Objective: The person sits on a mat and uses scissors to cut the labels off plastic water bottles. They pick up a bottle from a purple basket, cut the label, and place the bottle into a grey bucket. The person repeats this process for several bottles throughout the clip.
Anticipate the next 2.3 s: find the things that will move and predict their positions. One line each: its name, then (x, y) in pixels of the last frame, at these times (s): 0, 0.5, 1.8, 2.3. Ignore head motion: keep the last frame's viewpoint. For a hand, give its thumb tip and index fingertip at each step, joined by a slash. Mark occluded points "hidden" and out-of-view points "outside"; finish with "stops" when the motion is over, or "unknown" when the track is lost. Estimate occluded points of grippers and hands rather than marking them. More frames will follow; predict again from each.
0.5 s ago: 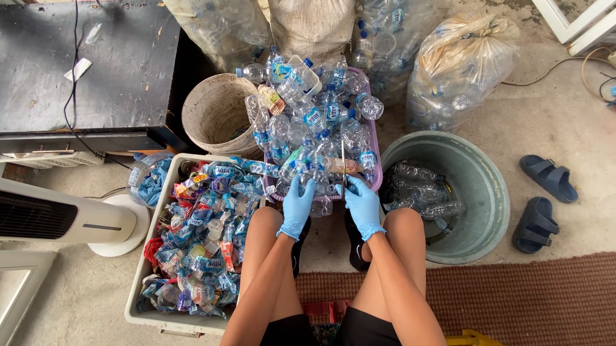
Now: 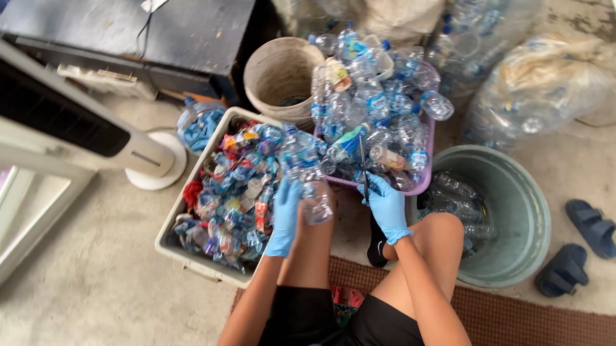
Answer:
clear plastic bottle with blue label: (307, 173) (211, 237) (226, 239) (222, 240)
black-handled scissors: (365, 173) (249, 182) hidden hidden
left hand: (304, 182)/(292, 172) (210, 247)/(201, 239) (228, 244)/(219, 237) (216, 248)/(213, 231)
right hand: (359, 188)/(363, 177) (254, 196)/(256, 187) (231, 218)/(229, 207) (228, 234)/(223, 229)

